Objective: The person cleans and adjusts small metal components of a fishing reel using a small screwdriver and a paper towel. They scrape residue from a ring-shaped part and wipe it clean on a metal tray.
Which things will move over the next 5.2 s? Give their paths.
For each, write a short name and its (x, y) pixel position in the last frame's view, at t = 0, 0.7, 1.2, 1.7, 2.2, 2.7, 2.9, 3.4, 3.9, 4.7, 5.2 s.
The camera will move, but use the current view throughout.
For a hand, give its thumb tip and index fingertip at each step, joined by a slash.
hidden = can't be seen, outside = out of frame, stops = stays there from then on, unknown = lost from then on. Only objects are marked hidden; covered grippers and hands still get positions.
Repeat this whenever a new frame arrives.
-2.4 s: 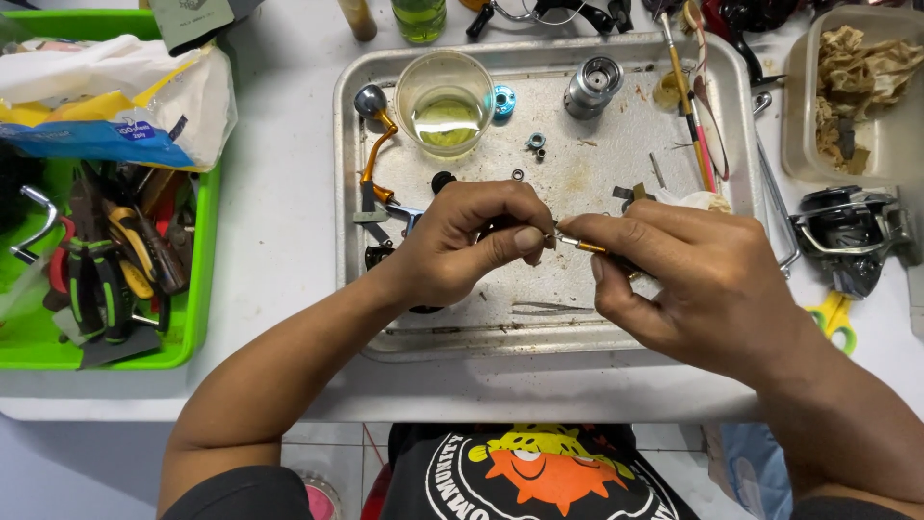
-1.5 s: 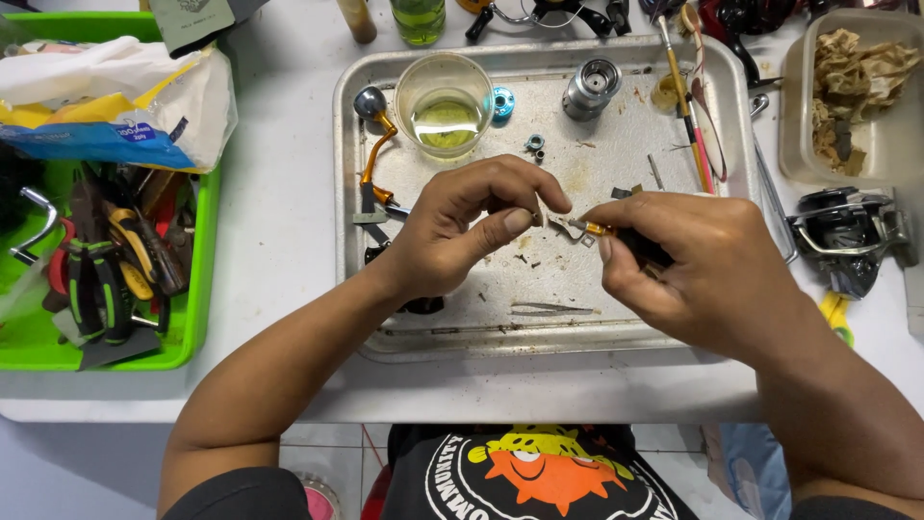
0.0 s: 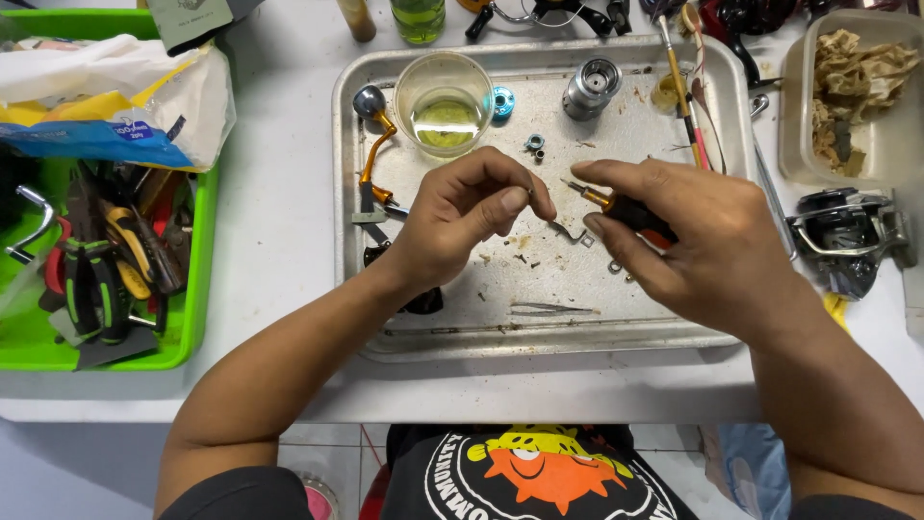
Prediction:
small black and orange screwdriver: (624, 211) (611, 252) (602, 241) (604, 260) (600, 252) (599, 232) (600, 241) (595, 230) (595, 234) (596, 231) (595, 239)
small metal ring: (528, 195) (551, 225) (540, 221) (539, 219) (538, 217) stops
left hand: (522, 197)/(535, 196) (546, 223)/(547, 228) (534, 220)/(546, 220) (512, 234)/(523, 238) (516, 228)/(530, 233) (531, 211)/(537, 218) (529, 220)/(532, 223) (529, 208)/(539, 212) (519, 215)/(528, 217) (528, 211)/(531, 216) (521, 218)/(528, 220)
right hand: (586, 224)/(581, 172) (594, 246)/(575, 220) (578, 241)/(559, 220) (577, 256)/(562, 236) (577, 254)/(560, 229) (568, 237)/(554, 212) (573, 242)/(554, 224) (565, 233)/(552, 209) (567, 239)/(549, 220) (565, 235)/(554, 212) (566, 244)/(556, 228)

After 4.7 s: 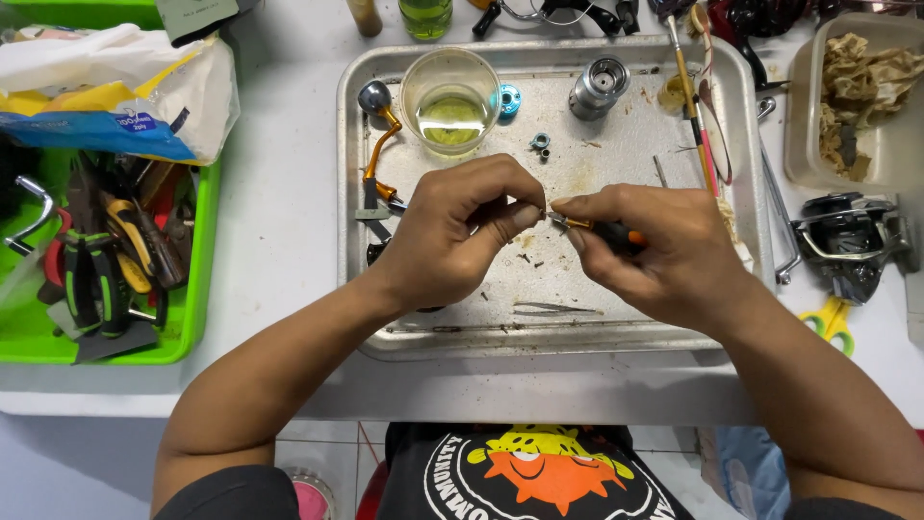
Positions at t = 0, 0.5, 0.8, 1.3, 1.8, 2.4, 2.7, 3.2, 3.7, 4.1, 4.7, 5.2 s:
small black and orange screwdriver: (603, 231) (602, 239) (602, 227) (601, 239) (594, 253) (593, 251) (596, 221) (598, 227) (598, 242) (627, 241) (622, 237) (630, 210)
small metal ring: (544, 214) (543, 212) (542, 212) hidden hidden hidden (536, 200) (535, 209) (543, 222) (549, 233) (542, 223) (524, 185)
left hand: (536, 210)/(540, 216) (529, 217)/(535, 219) (537, 209)/(543, 215) (524, 218)/(533, 220) (505, 236)/(521, 237) (505, 230)/(515, 237) (533, 200)/(536, 203) (529, 208)/(535, 210) (517, 216)/(529, 222) (548, 230)/(553, 238) (538, 223)/(549, 233) (520, 183)/(516, 197)
right hand: (572, 235)/(562, 211) (573, 244)/(564, 227) (567, 233)/(558, 209) (571, 246)/(565, 228) (572, 253)/(567, 246) (566, 250)/(562, 241) (562, 224)/(555, 200) (561, 233)/(553, 213) (566, 244)/(558, 224) (594, 256)/(582, 239) (589, 246)/(575, 224) (596, 204)/(594, 189)

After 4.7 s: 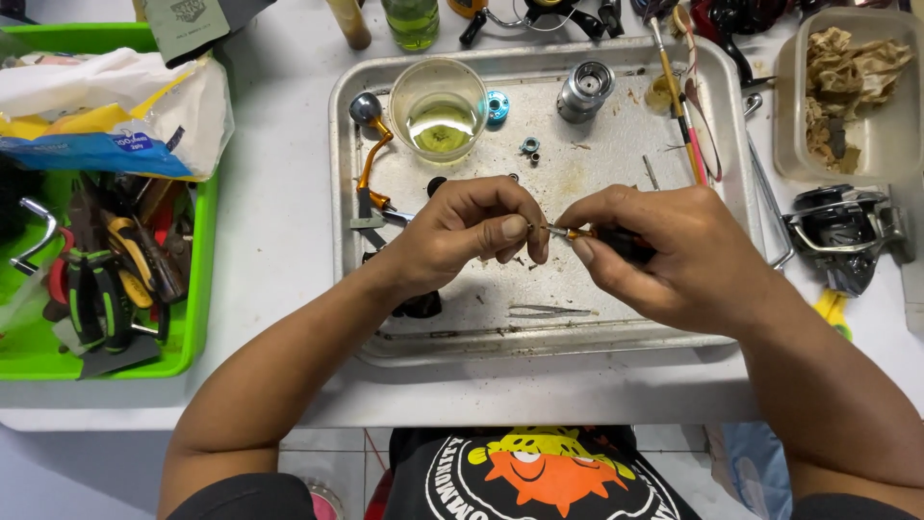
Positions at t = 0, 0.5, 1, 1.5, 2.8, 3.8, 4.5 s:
small black and orange screwdriver: (609, 238) (616, 211) (687, 156) (748, 221) hidden (597, 229) (613, 197)
small metal ring: (530, 227) (510, 190) (508, 179) (522, 185) (537, 218) (543, 234) (518, 201)
stained white paper towel: (709, 220) (709, 220) (709, 220) (690, 236) (527, 227) (529, 243) (522, 227)
left hand: (525, 227)/(537, 236) (506, 189)/(503, 203) (506, 182)/(505, 196) (520, 187)/(518, 200) (530, 220)/(525, 223) (535, 233)/(529, 239) (515, 201)/(521, 208)
right hand: (577, 248)/(563, 226) (583, 206)/(580, 192) (659, 158)/(664, 143) (727, 230)/(737, 214) (537, 206)/(561, 202) (566, 227)/(575, 211) (578, 209)/(569, 189)

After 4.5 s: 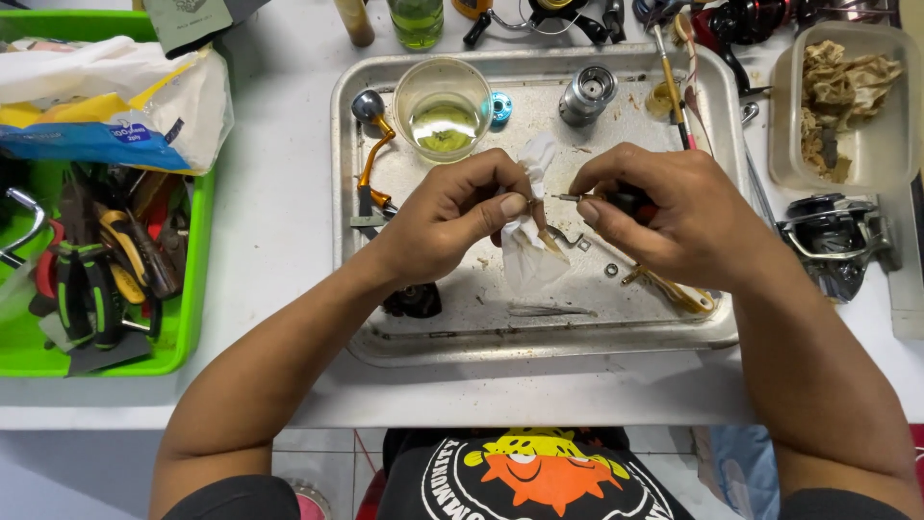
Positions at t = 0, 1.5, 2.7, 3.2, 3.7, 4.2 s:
small black and orange screwdriver: (618, 201) (609, 252) hidden hidden hidden (580, 259)
small metal ring: (525, 202) (536, 223) (534, 211) stops
stained white paper towel: (531, 228) (536, 247) (531, 234) (540, 215) (525, 234) (526, 232)
left hand: (523, 203)/(528, 209) (528, 221)/(535, 229) (524, 211)/(527, 218) (526, 246)/(526, 252) (530, 215)/(529, 227) (522, 215)/(529, 221)
right hand: (583, 211)/(574, 192) (578, 228)/(562, 220) (557, 227)/(547, 206) (573, 243)/(562, 255) (556, 229)/(549, 218) (551, 231)/(550, 217)

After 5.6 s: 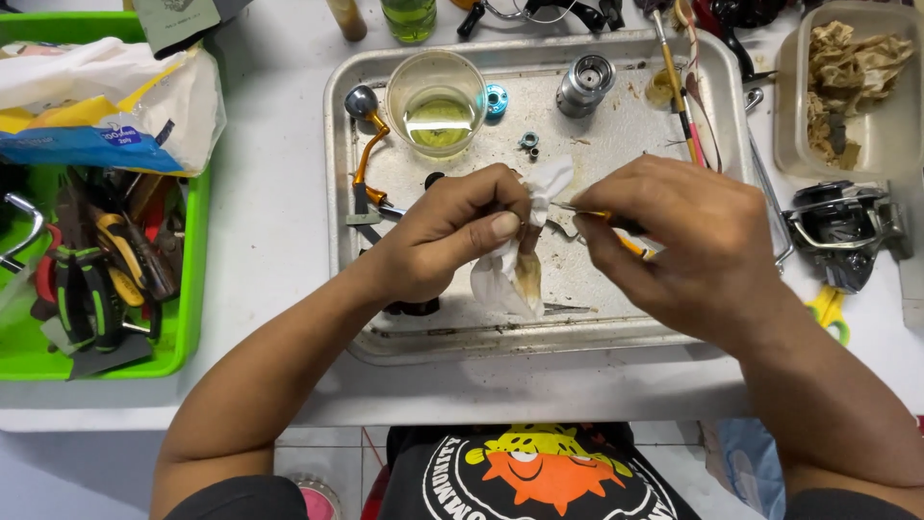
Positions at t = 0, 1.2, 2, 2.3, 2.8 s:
small black and orange screwdriver: (618, 221) (608, 252) (600, 253) (585, 258) (593, 255)
small metal ring: (521, 224) (537, 239) (535, 240) stops
stained white paper towel: (520, 251) (505, 272) (508, 269) (527, 231) (513, 267)
left hand: (514, 221)/(512, 235) (532, 236)/(525, 251) (528, 242)/(524, 249) (519, 249)/(513, 263) (519, 244)/(519, 254)
right hand: (576, 211)/(581, 204) (569, 231)/(565, 244) (565, 233)/(566, 250) (565, 234)/(567, 258) (558, 229)/(565, 256)

